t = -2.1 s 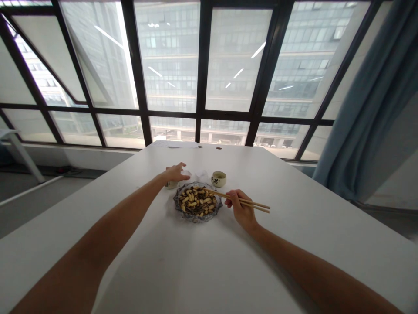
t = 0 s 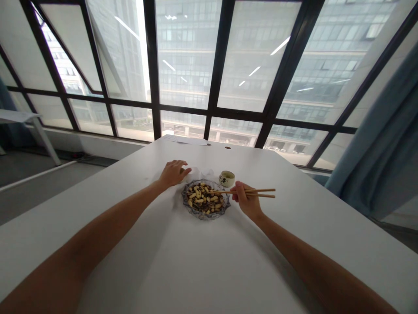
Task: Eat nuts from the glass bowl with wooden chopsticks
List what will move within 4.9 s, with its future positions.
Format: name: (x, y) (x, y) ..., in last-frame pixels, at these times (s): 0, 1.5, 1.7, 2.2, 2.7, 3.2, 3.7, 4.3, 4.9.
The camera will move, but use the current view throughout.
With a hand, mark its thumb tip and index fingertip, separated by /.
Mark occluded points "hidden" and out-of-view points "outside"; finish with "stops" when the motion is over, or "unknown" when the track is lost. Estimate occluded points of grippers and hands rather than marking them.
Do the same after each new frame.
pair of wooden chopsticks: (243, 193) (242, 186) (244, 179) (243, 179) (237, 184) (237, 181) (233, 184) (238, 184) (237, 184)
left hand: (190, 170)/(188, 165) (187, 174)/(183, 164) (188, 174)/(183, 165) (188, 174)/(184, 166) (187, 174)/(185, 167) (188, 175)/(185, 167) (188, 175)/(184, 167) (186, 178)/(184, 165) (185, 175)/(180, 162)
right hand: (236, 182)/(231, 192) (234, 177)/(234, 188) (234, 170)/(234, 182) (233, 169)/(234, 182) (223, 178)/(229, 190) (225, 174)/(230, 187) (221, 180)/(225, 189) (225, 177)/(227, 186) (225, 177)/(229, 190)

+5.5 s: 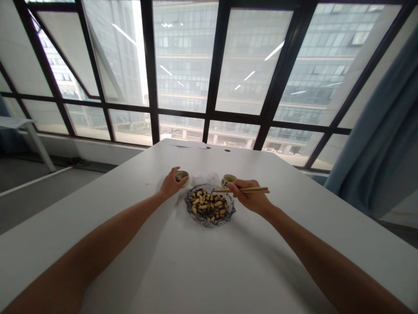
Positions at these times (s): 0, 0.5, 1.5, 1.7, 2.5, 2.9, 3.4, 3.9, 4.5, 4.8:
pair of wooden chopsticks: (240, 190) (238, 191) (244, 186) (248, 184) (250, 190) (261, 180) (241, 190) (243, 192) (245, 188) (241, 192)
left hand: (187, 177)/(180, 168) (192, 171)/(188, 164) (201, 178)/(199, 164) (205, 180)/(202, 167) (213, 180)/(218, 165) (213, 181)/(212, 166) (193, 173)/(189, 166) (188, 183)/(180, 167) stops
right hand: (228, 184)/(233, 196) (225, 185)/(233, 197) (232, 177)/(236, 191) (235, 174)/(239, 188) (234, 185)/(235, 189) (248, 170)/(244, 185) (229, 183)/(232, 197) (231, 180)/(233, 196) (234, 176)/(234, 192) (225, 185)/(230, 199)

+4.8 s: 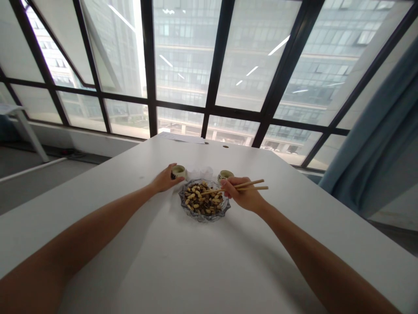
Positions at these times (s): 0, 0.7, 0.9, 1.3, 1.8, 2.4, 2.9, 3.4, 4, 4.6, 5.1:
pair of wooden chopsticks: (236, 188) (239, 184) (236, 185) (236, 186) (233, 188) (234, 187) (237, 185) (237, 184) (231, 189) (239, 181) (246, 179)
right hand: (220, 181)/(225, 194) (224, 176)/(227, 192) (221, 178)/(226, 191) (223, 178)/(226, 192) (219, 179)/(224, 192) (223, 177)/(225, 191) (224, 176)/(226, 188) (223, 177)/(225, 190) (217, 183)/(226, 195) (230, 171)/(230, 183) (241, 166)/(238, 180)

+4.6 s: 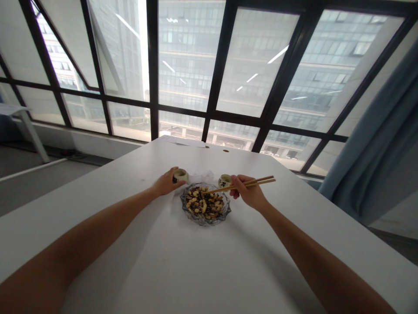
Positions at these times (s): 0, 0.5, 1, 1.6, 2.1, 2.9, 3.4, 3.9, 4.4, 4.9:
right hand: (231, 175)/(230, 187) (241, 171)/(238, 185) (231, 177)/(231, 190) (234, 175)/(234, 190) (231, 178)/(231, 191) (226, 183)/(230, 194) (227, 182)/(230, 193) (231, 178)/(232, 191) (229, 179)/(230, 193) (227, 182)/(230, 193)

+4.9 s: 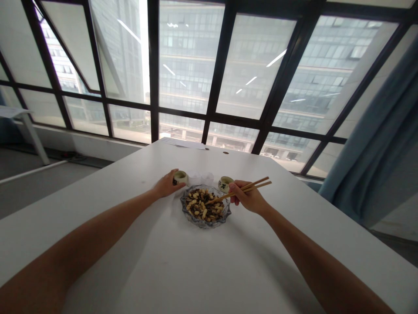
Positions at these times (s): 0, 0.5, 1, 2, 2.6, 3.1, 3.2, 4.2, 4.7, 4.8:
pair of wooden chopsticks: (238, 192) (240, 190) (242, 189) (240, 192) (246, 185) (251, 185) (250, 185) (249, 182) (252, 181) (253, 180)
left hand: (185, 184)/(179, 170) (185, 184)/(179, 170) (185, 184)/(179, 170) (185, 184)/(179, 170) (185, 184)/(179, 170) (185, 186)/(181, 169) (184, 187)/(181, 170) (197, 180)/(198, 164) (196, 179)/(196, 164) (199, 178)/(197, 164)
right hand: (227, 184)/(230, 195) (231, 180)/(232, 193) (234, 178)/(233, 191) (226, 186)/(230, 199) (240, 169)/(240, 184) (243, 172)/(238, 186) (244, 171)/(239, 186) (250, 167)/(243, 182) (251, 166)/(244, 180) (253, 165)/(245, 179)

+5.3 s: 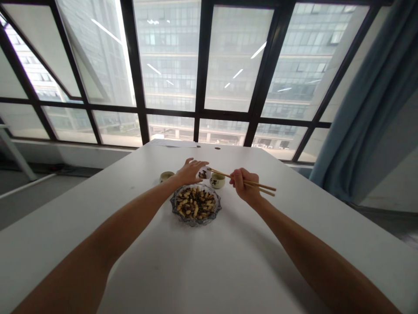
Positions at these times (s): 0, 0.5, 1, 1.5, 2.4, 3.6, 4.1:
pair of wooden chopsticks: (242, 181) (243, 176) (223, 188) (230, 185) (230, 206) (213, 204) (221, 201)
left hand: (201, 180)/(209, 165) (203, 180)/(203, 165) (183, 176)/(180, 168) (177, 180)/(170, 169) stops
right hand: (235, 170)/(232, 181) (235, 164)/(230, 178) (211, 181)/(214, 196) (223, 172)/(220, 188) (222, 194)/(216, 205) (202, 200)/(201, 204) (215, 189)/(211, 201)

